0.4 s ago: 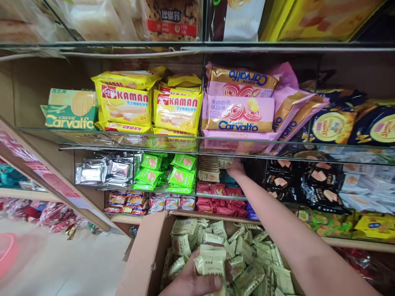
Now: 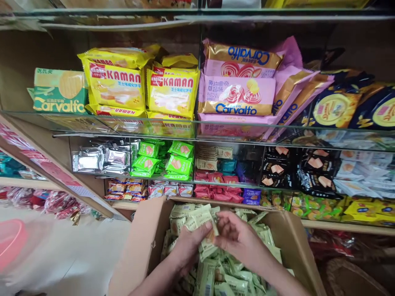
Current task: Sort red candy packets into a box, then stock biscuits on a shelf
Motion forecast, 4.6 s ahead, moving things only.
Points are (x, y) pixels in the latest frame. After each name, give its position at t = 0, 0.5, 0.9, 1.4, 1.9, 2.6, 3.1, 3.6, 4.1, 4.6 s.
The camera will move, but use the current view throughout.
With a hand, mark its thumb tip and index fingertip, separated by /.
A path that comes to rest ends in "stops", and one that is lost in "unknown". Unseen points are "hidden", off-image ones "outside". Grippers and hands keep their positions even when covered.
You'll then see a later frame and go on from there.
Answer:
bunch of pale green biscuit packets: (201, 220) (208, 217) (208, 221) (198, 224) (193, 224) (196, 221) (196, 221) (197, 222) (197, 223) (196, 231)
pale green biscuit packet: hidden hidden hidden (215, 250) (235, 171) (223, 153) stops
left hand: (210, 221)/(212, 210) (214, 217)/(215, 207) (216, 226)/(212, 211) (213, 227)/(209, 220) (199, 213)/(201, 218) (206, 221)/(204, 226) (207, 221)/(205, 224) (207, 221)/(206, 225) (208, 222)/(206, 225) (192, 212)/(204, 217)
right hand: (217, 225)/(216, 212) (229, 232)/(229, 229) (228, 230)/(222, 218) (220, 243)/(213, 234) (242, 175)/(237, 165) (223, 152)/(226, 149) (224, 156)/(227, 150) (224, 155)/(233, 149) (225, 157)/(232, 149) (227, 160)/(226, 154)

